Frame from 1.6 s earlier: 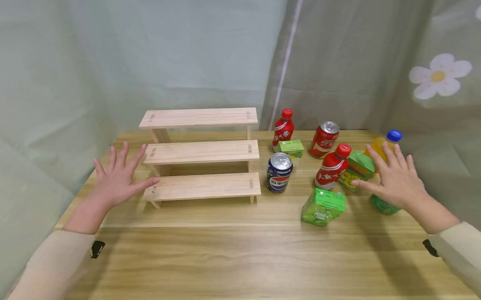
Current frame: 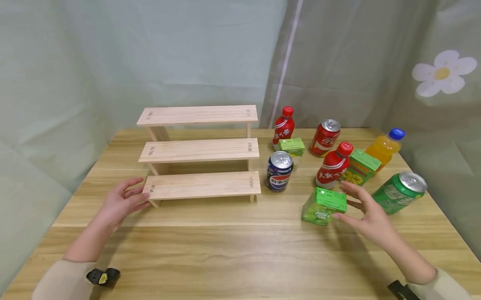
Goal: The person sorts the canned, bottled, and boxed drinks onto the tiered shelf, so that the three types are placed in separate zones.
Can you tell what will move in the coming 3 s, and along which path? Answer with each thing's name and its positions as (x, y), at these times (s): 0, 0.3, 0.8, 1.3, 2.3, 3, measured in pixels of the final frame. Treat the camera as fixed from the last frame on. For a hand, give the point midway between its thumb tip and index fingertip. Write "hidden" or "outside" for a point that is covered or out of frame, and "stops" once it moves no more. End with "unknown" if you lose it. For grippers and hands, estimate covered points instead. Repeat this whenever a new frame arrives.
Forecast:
green grape drink carton: (324, 206) (324, 206) (323, 204) (322, 196) (312, 156) (256, 99)
right hand: (331, 199) (329, 201) (328, 200) (327, 190) (316, 144) (263, 83)

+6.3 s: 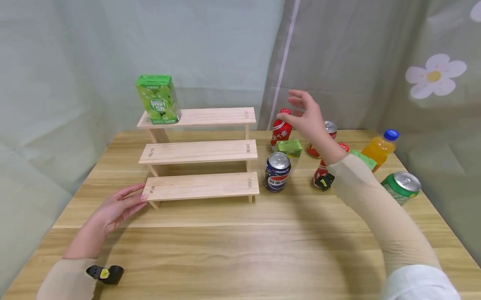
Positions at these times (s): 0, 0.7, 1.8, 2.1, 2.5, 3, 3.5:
light green and yellow pear juice carton: (289, 151) (289, 151) (286, 150) (286, 147) (292, 139) (295, 111) (267, 89)

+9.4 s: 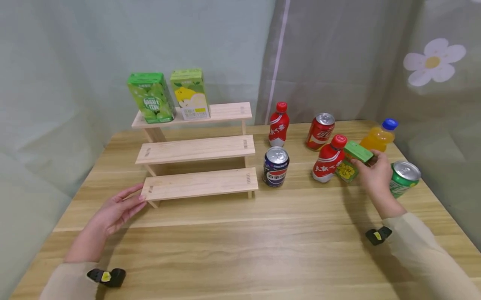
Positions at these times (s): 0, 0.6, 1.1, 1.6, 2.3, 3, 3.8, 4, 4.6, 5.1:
green carton with yellow chrysanthemums: (352, 161) (359, 148) (365, 122) (343, 99) (281, 84) (236, 86) (228, 92) stops
right hand: (356, 154) (364, 139) (370, 113) (349, 86) (286, 68) (234, 67) (224, 72) (225, 71) (260, 82) (305, 95)

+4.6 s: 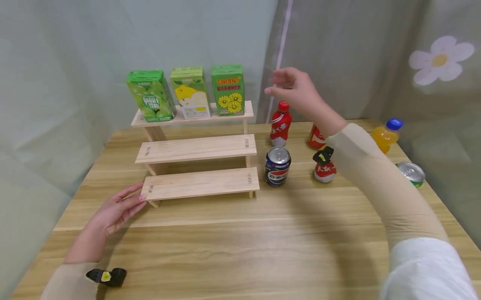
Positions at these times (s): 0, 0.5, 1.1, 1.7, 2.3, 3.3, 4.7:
red bottle with white lettering: (325, 168) (325, 168) (325, 168) (325, 168) (331, 163) (332, 151) (243, 105)
right hand: (262, 80) (308, 94) (333, 123) (329, 150) (330, 154) (331, 140) (242, 96)

